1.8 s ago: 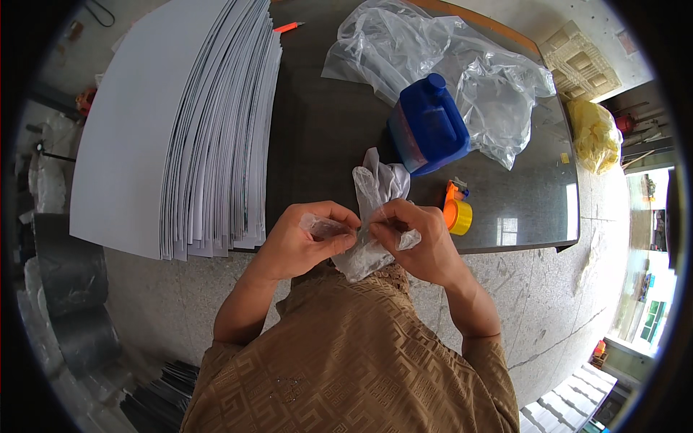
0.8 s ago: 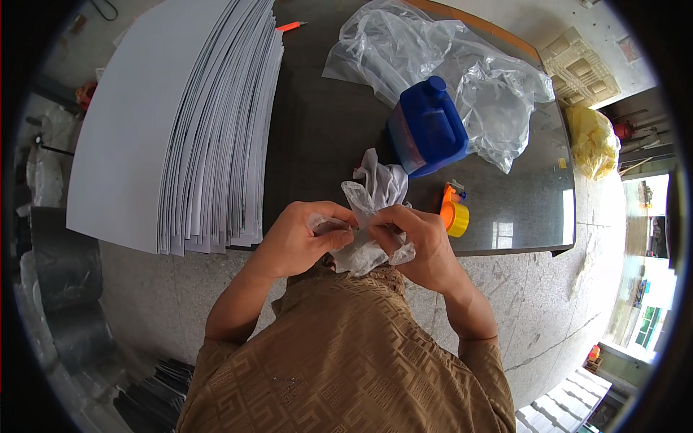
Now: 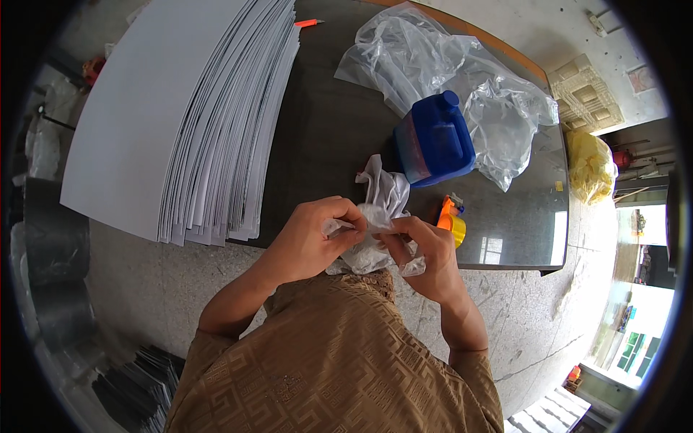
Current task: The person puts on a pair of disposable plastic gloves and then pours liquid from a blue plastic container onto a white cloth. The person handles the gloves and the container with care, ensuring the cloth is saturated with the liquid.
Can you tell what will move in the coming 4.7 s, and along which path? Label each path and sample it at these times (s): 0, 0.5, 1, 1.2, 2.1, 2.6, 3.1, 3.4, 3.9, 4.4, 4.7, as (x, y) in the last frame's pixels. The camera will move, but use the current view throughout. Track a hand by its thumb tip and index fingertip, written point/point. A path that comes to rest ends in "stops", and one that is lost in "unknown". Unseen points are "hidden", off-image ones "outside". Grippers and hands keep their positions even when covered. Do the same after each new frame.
clear disposable plastic glove: (368, 244) (374, 244) (368, 255) (361, 253) (375, 242) (376, 242) (374, 258) (382, 250) (383, 248) (383, 252) (381, 254)
left hand: (361, 238)/(359, 228) (362, 239)/(359, 233) (361, 236)/(357, 223) (357, 212)/(360, 219) (362, 239)/(364, 210) (365, 239)/(363, 226) (362, 244)/(373, 233) (364, 252)/(371, 251) (367, 253)/(373, 251) (374, 252)/(370, 236) (364, 228)/(365, 231)
right hand: (395, 258)/(389, 227) (388, 238)/(392, 229) (385, 243)/(385, 227) (383, 250)/(384, 230) (395, 242)/(396, 229) (389, 249)/(393, 236) (393, 267)/(391, 249) (392, 275)/(392, 262) (392, 274)/(393, 266) (396, 273)/(398, 254) (396, 251)/(391, 248)

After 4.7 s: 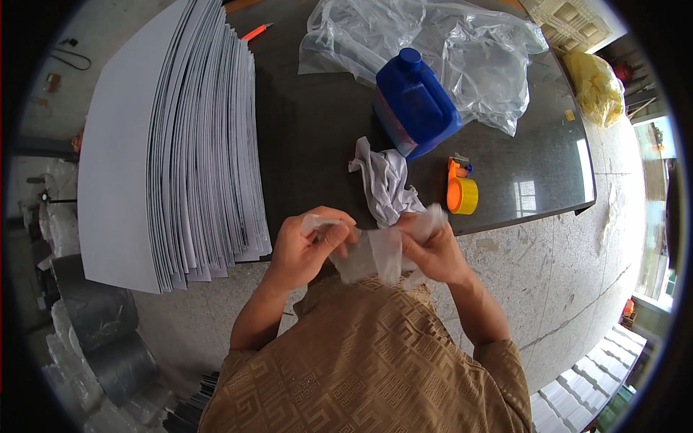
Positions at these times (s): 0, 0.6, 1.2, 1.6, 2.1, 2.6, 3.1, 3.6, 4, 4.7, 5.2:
clear disposable plastic glove: (375, 249) (378, 254) (380, 248) (379, 253) (386, 259) (397, 260) (392, 251) (352, 213) (331, 205) stops
orange tape dispenser with yellow tape: (461, 188) (461, 188) (461, 188) (461, 188) (461, 188) (461, 188) (461, 188) (461, 188) (461, 188) (473, 214) (474, 210)
left hand: (346, 228)/(351, 230) (361, 244)/(352, 236) (362, 241)/(361, 234) (365, 244)/(367, 241) (375, 248)/(376, 245) (384, 244)/(383, 243) (384, 237)/(382, 237) (330, 192)/(329, 195) (299, 178)/(287, 165) (333, 232)/(329, 220) (339, 230)/(334, 220)
right hand: (391, 241)/(387, 238) (396, 227)/(391, 238) (405, 226)/(408, 220) (385, 251)/(391, 226) (386, 250)/(389, 237) (400, 239)/(399, 229) (400, 232)/(403, 225) (460, 221)/(456, 218) (468, 203)/(441, 202) (485, 233)/(471, 227) (488, 227)/(472, 221)

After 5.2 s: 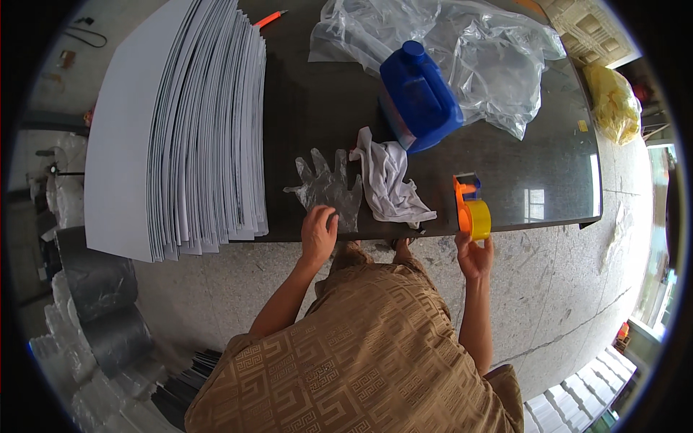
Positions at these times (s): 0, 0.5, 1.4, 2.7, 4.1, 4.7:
clear disposable plastic glove: (329, 193) (329, 193) (329, 193) (329, 193) (334, 215) (348, 179)
orange tape dispenser with yellow tape: (472, 211) (474, 189) stops
left hand: (336, 217)/(332, 207) (334, 229)/(333, 218) (331, 221)/(332, 213) (357, 243)/(352, 236) (360, 235)/(360, 226) (387, 233)/(391, 217)
right hand: (487, 230)/(472, 222) (490, 209)/(469, 205) (477, 221)/(457, 223) (450, 220)/(440, 220) (373, 215)/(361, 213) (387, 176)/(365, 161)

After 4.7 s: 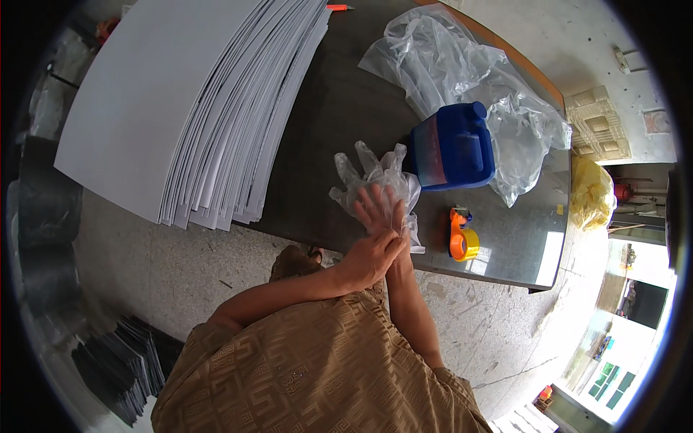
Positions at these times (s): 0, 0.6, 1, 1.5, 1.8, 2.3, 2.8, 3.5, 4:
clear disposable plastic glove: (377, 197) (387, 188) (402, 197) (425, 223) (403, 248) (389, 263) (397, 264) (396, 241) (422, 248)
white cloth: (409, 222) (409, 222) (409, 222) (409, 222) (409, 222) (409, 222) (409, 222) (397, 202) (399, 227)
left hand: (391, 256)/(403, 244) (404, 248)/(407, 242) (407, 259)/(412, 253) (401, 279)/(417, 269) (363, 252)/(369, 236) (376, 248)/(367, 217) (387, 262)/(388, 244) (332, 250)/(335, 232) (385, 261)/(386, 201)
right hand: (409, 205)/(387, 183) (433, 181)/(399, 156) (452, 177)/(410, 142) (423, 231)/(395, 169) (359, 286)/(355, 232) (350, 285)/(347, 256) (354, 262)/(353, 222) (371, 229)/(398, 200) (395, 230)/(395, 210)

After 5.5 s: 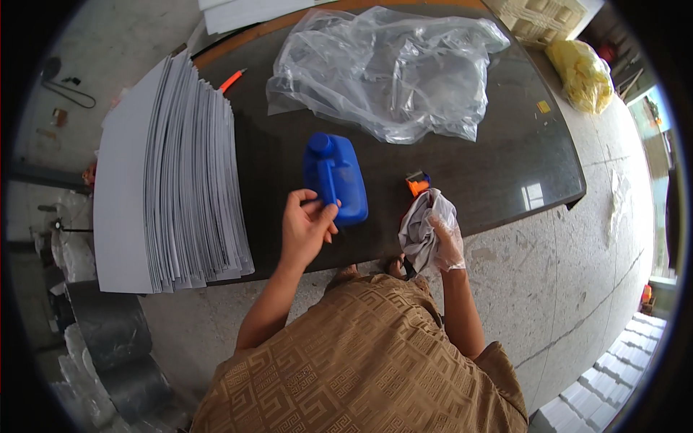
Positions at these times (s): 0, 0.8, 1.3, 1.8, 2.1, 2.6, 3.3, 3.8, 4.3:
clear disposable plastic glove: (448, 245) (360, 238) (383, 232) (385, 234) (386, 236) (379, 236) (457, 240) (480, 278) (471, 278)
white cloth: (423, 227) (315, 228) (337, 227) (338, 231) (340, 230) (334, 228) (428, 234) (455, 265) (443, 260)
blue screw cap: (319, 143) (316, 146) (328, 147) (318, 155) (315, 151) (302, 154) (285, 186) (315, 143) (366, 144)
left hand: (334, 204)/(317, 194) (323, 153)/(319, 139) (320, 161)/(329, 138) (331, 159)/(323, 145) (329, 152)/(315, 141) (304, 138)/(288, 152) (297, 185)/(283, 174) (320, 149)/(320, 134) (280, 156)/(276, 151)
right hand: (432, 217)/(433, 199) (319, 244)/(316, 212) (344, 245)/(337, 212) (352, 246)/(341, 214) (351, 245)/(341, 213) (343, 243)/(337, 211) (460, 206)/(435, 198) (487, 249)/(470, 237) (476, 248)/(460, 234)

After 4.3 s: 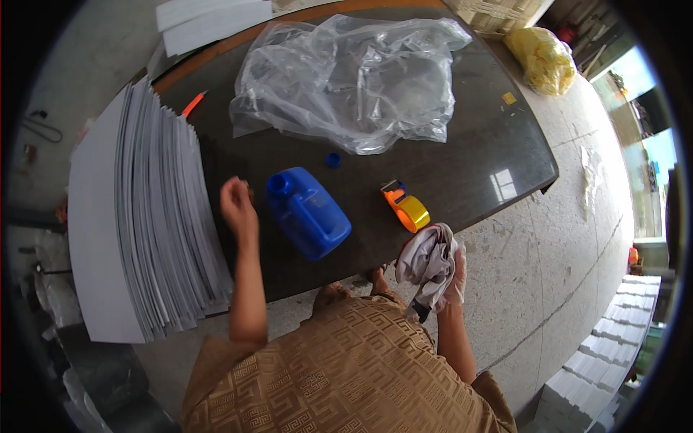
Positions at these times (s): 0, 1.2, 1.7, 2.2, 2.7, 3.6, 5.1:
clear disposable plastic glove: (457, 277) (412, 287) (400, 296) (402, 309) (397, 312) (385, 308) (388, 309)
white cloth: (427, 264) (388, 269) (380, 276) (388, 290) (387, 293) (376, 294) (381, 294)
blue plastic jug: (309, 213) (323, 218) (334, 224) (350, 224) (346, 230) stops
left hand: (246, 184)/(242, 179) (321, 222)/(332, 206) (360, 254)/(372, 248) (385, 271)/(388, 267) (388, 279)/(387, 276) (374, 285)/(380, 282) (372, 283)/(380, 278)
right hand: (458, 247)/(440, 236) (413, 259)/(396, 247) (409, 268)/(392, 256) (416, 285)/(402, 269) (411, 289)/(400, 274) (397, 288)/(388, 273) (402, 289)/(392, 274)

